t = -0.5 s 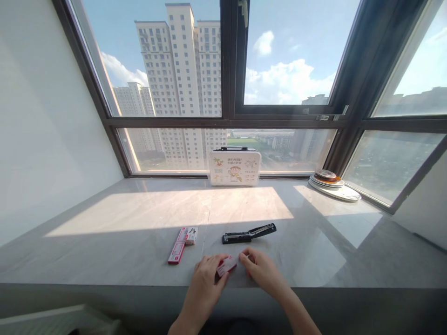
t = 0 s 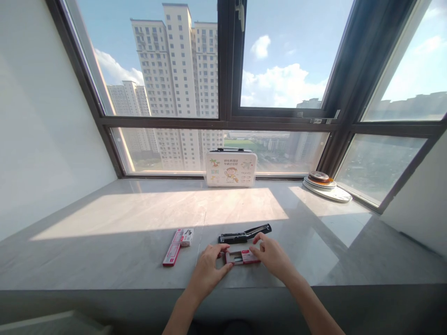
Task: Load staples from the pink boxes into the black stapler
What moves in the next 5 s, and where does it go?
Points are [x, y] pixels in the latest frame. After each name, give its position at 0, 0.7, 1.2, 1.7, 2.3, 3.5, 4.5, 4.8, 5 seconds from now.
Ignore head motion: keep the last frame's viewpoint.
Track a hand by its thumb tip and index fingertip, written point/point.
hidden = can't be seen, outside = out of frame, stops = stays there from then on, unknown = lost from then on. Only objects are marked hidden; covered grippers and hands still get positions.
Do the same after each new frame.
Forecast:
black stapler: [244, 235] [244, 235] [244, 235] [245, 238] [246, 238] [257, 241] [240, 250] stops
pink staple box: [244, 257] [243, 255] [245, 260] [230, 263] stops
pink staple box: [171, 255] [171, 255] [171, 255] [171, 255] [171, 255] [171, 255] [177, 256] [203, 261] [228, 255]
left hand: [230, 264]/[231, 247] [229, 261]/[228, 247] [226, 247]/[224, 241] [229, 249]/[227, 244] [229, 249]/[227, 243] [240, 266]/[254, 258] [170, 272]/[174, 259] [202, 270]/[202, 259] [224, 267]/[223, 248]
right hand: [252, 248]/[253, 248] [255, 253]/[252, 247] [245, 258]/[244, 252] [233, 239]/[230, 240] [250, 240]/[249, 247] [252, 235]/[259, 241] [245, 242]/[243, 242] [241, 248]/[241, 245] [241, 248]/[240, 246]

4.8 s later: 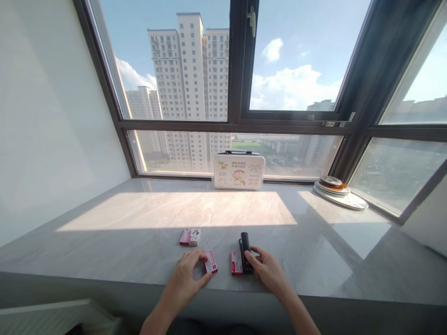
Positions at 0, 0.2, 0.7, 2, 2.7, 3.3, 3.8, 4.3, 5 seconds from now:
black stapler: [246, 252] [245, 252] [245, 252] [246, 253] [245, 252] [288, 243] [295, 245] stops
pink staple box: [237, 262] [237, 262] [237, 262] [237, 262] [239, 274] [282, 260] [290, 261] stops
pink staple box: [210, 262] [235, 257] [239, 265] [239, 265] [237, 271] [282, 258] [290, 258] stops
pink staple box: [185, 236] [185, 236] [184, 235] [237, 257] [235, 256] [279, 246] [287, 247] stops
small white printed box: [195, 236] [195, 236] [195, 236] [199, 236] [233, 239] [273, 232] [280, 233] stops
left hand: [209, 271]/[208, 259] [230, 269]/[230, 250] [187, 240]/[193, 230] [208, 232]/[206, 232] [236, 238]/[231, 258] [276, 231]/[274, 251] [257, 222]/[259, 239] [233, 251]/[234, 237] unknown
right hand: [248, 251]/[247, 248] [247, 252]/[247, 249] [247, 252]/[247, 249] [251, 255]/[253, 250] [240, 277]/[240, 257] [285, 263]/[284, 255] [308, 266]/[309, 260] [249, 262]/[248, 256] unknown

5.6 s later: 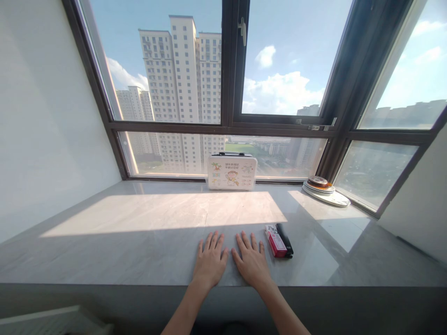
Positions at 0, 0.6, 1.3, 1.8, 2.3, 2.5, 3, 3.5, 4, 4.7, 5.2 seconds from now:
black stapler: [285, 240] [285, 240] [285, 240] [285, 240] [285, 240] [285, 240] [285, 240] [281, 235] [269, 241] [241, 246] [242, 248]
pink staple box: [280, 255] [280, 255] [280, 255] [280, 255] [280, 255] [280, 255] [280, 255] [270, 255] [260, 255] [210, 247] [216, 243]
pink staple box: [280, 252] [280, 252] [280, 252] [280, 252] [280, 252] [280, 252] [280, 252] [270, 252] [260, 251] [211, 243] [190, 234]
pink staple box: [277, 242] [277, 242] [277, 242] [277, 242] [277, 242] [277, 242] [277, 242] [274, 241] [260, 242] [214, 235] [197, 229]
small white printed box: [270, 230] [270, 230] [270, 230] [270, 230] [270, 230] [270, 230] [270, 230] [270, 228] [256, 228] [219, 226] [224, 224]
left hand: [226, 250]/[225, 236] [226, 250]/[225, 236] [226, 250]/[225, 236] [226, 251]/[225, 236] [225, 251]/[225, 236] [225, 251]/[225, 236] [226, 251]/[225, 236] [225, 250]/[225, 236] [226, 248]/[224, 235] [216, 240]/[212, 236] [194, 235]/[190, 230]

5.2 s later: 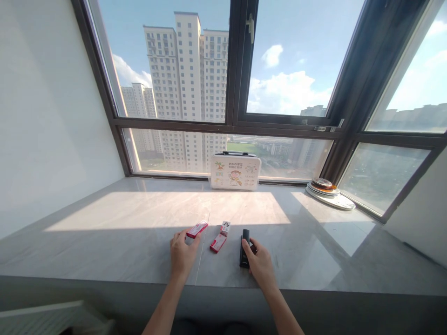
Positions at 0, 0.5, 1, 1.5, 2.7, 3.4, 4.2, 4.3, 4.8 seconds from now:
black stapler: [245, 248] [245, 250] [252, 246] [240, 240] [249, 240] [250, 242] [250, 243] [250, 244] [234, 239]
pink staple box: [218, 243] [218, 243] [229, 251] [230, 257] [233, 257] [225, 256] [238, 256] stops
left hand: [197, 234]/[193, 229] [211, 238]/[208, 232] [234, 257]/[231, 245] [230, 266]/[233, 248] [227, 263]/[227, 252] [226, 262]/[226, 253] [231, 252]/[233, 250] stops
right hand: [247, 240]/[245, 242] [246, 242]/[246, 241] [249, 240]/[246, 234] [247, 226]/[243, 225] [237, 243]/[236, 244] [231, 257]/[230, 259] [263, 255]/[271, 260] [269, 250]/[273, 245] [231, 243]/[234, 237]

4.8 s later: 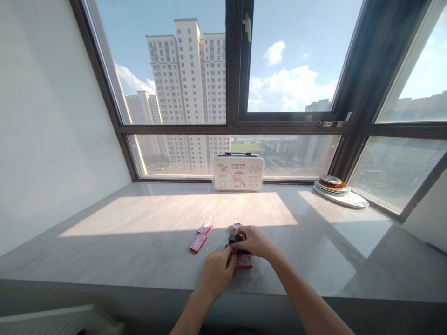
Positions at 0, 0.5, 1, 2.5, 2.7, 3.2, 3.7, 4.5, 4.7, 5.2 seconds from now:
black stapler: [238, 243] [250, 247] [251, 248] [210, 249] [200, 248] stops
pink staple box: [244, 262] [226, 253] [204, 241] hidden hidden hidden hidden [190, 257] stops
pink staple box: [205, 228] [205, 228] [206, 228] [195, 237] [187, 235] stops
small white printed box: [235, 228] [235, 228] [235, 228] [204, 236] [195, 236] stops
left hand: [235, 254]/[236, 256] [232, 254]/[226, 253] [210, 242]/[209, 234] [201, 250]/[205, 241] [191, 248]/[195, 241] [191, 248]/[195, 241] [190, 249]/[195, 240] [239, 253]/[244, 244] [245, 255]/[245, 240] [245, 255]/[244, 240]
right hand: [235, 246]/[238, 240] [246, 245]/[249, 241] [248, 245]/[251, 242] [212, 251]/[208, 250] [201, 250]/[197, 249] [201, 250]/[197, 249] [202, 251]/[198, 251] [254, 251]/[255, 236] [252, 255]/[253, 239] unknown

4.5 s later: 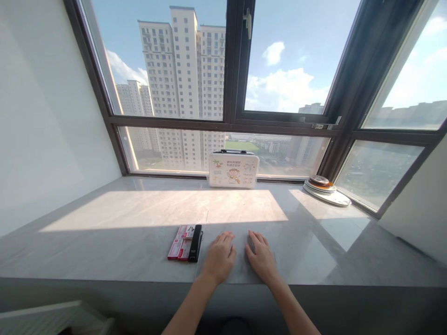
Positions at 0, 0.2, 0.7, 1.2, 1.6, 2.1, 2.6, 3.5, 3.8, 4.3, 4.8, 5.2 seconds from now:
black stapler: [196, 243] [196, 243] [196, 243] [196, 243] [196, 243] [196, 243] [196, 243] [196, 243] [197, 242] [237, 249] [247, 235] [248, 235]
pink staple box: [184, 251] [184, 251] [184, 251] [184, 251] [184, 251] [184, 251] [184, 251] [184, 251] [184, 251] [184, 251] [184, 251] [200, 261]
left hand: [234, 247]/[239, 238] [239, 248]/[239, 234] [238, 248]/[238, 234] [238, 248]/[239, 235] [238, 248]/[239, 235] [239, 248]/[238, 235] [238, 248]/[238, 235] [238, 261]/[240, 242] [232, 287]/[238, 268] [241, 265]/[239, 245] [231, 254]/[226, 237] [205, 263]/[207, 252]

